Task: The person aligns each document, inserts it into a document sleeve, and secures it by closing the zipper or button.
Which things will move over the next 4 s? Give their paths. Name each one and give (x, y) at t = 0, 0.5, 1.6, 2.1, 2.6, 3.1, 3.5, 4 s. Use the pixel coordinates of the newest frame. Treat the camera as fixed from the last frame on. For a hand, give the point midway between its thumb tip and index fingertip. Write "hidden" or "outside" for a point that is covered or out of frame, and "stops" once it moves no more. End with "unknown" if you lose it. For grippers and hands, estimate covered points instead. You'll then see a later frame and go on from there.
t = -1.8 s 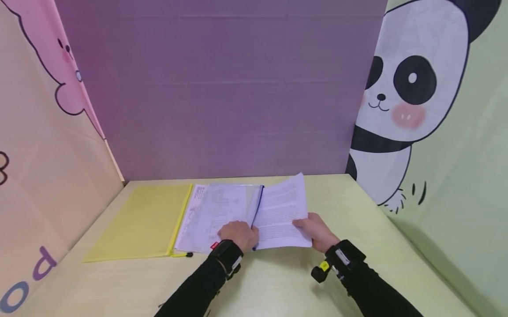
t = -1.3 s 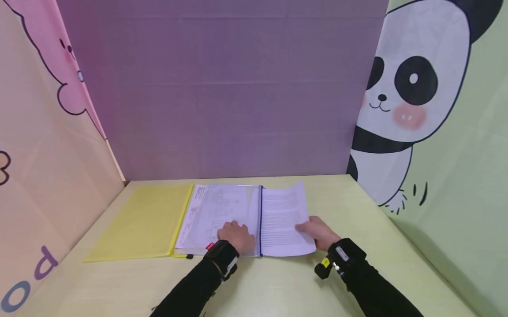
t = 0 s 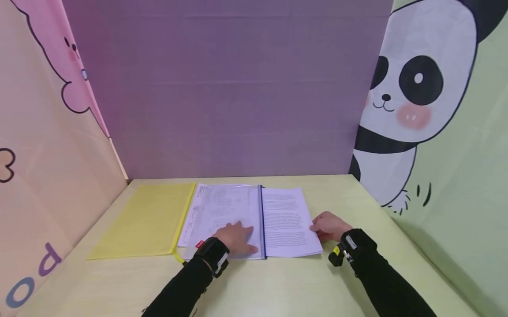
white printed text document: (281, 221) (279, 220) (278, 220) (277, 220) (275, 219) (273, 219) (271, 219) (268, 218)
right hand: (312, 227) (309, 225) (310, 225) (309, 225) (306, 225) (304, 225) stops

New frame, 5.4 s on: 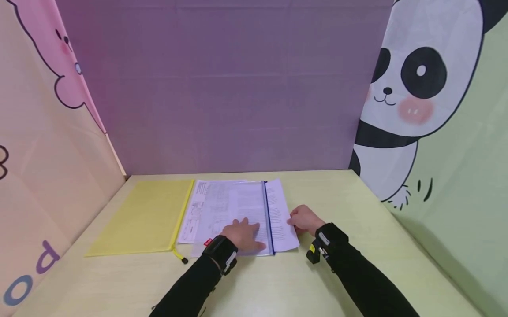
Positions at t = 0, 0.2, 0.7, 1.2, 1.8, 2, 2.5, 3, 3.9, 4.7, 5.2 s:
white printed text document: (259, 215) (257, 215) (254, 215) (254, 215) (251, 215) (249, 215) (248, 215) (246, 215) (241, 216) (238, 216) (237, 216)
right hand: (290, 222) (288, 221) (285, 222) (286, 224) (283, 223) (282, 223) (282, 225) (279, 225) (276, 228) (269, 226) (269, 227)

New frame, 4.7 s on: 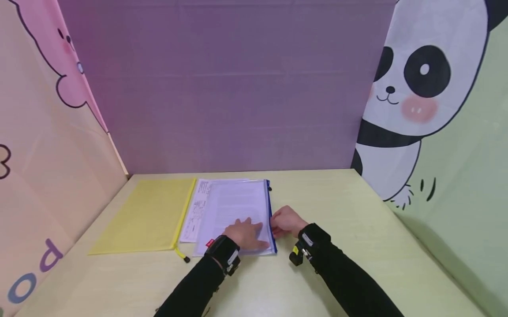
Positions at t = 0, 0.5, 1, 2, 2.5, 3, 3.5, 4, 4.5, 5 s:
white printed text document: (240, 215) (239, 215) (239, 215) (257, 223) (263, 227) (266, 228) (270, 224) (271, 219) (273, 219) (271, 214)
clear document sleeve with blue zipper: (236, 216) (237, 215) (238, 216) (254, 223) (262, 227) (264, 228) (267, 224) (269, 219) (271, 218) (269, 214)
left hand: (267, 235) (268, 233) (270, 234) (275, 253) (271, 263) (270, 257) (269, 253) (260, 239) (255, 238) (257, 234)
right hand: (271, 226) (270, 226) (273, 228) (312, 209) (319, 213) (328, 215) (332, 216) (334, 221) (335, 219) (325, 213)

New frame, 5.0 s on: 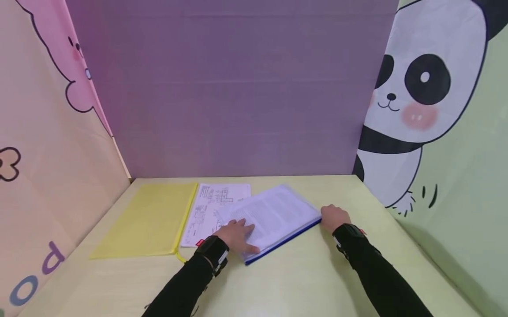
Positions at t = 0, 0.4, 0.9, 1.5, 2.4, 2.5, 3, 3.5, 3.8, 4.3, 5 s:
right hand: (326, 218) (322, 219) (322, 220) (319, 222) (316, 225) (315, 226) (314, 226) (314, 226) (313, 227) (311, 227) (308, 230)

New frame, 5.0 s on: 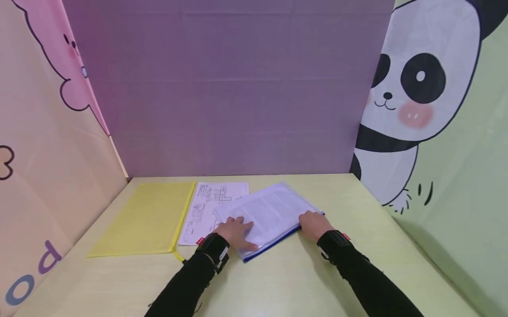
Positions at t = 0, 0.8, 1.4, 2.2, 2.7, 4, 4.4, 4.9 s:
right hand: (306, 228) (305, 229) (304, 229) (304, 229) (301, 231) (296, 232) stops

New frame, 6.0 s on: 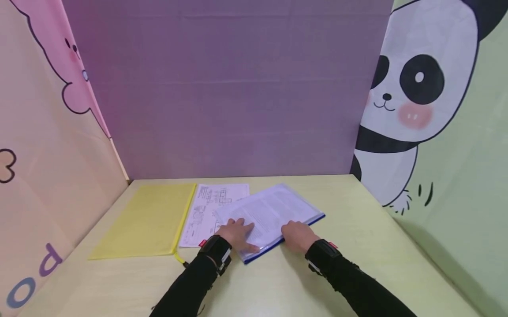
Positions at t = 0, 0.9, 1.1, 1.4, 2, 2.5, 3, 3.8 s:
right hand: (287, 239) (285, 240) (285, 241) (284, 242) (281, 244) (281, 245) (280, 245) (276, 248)

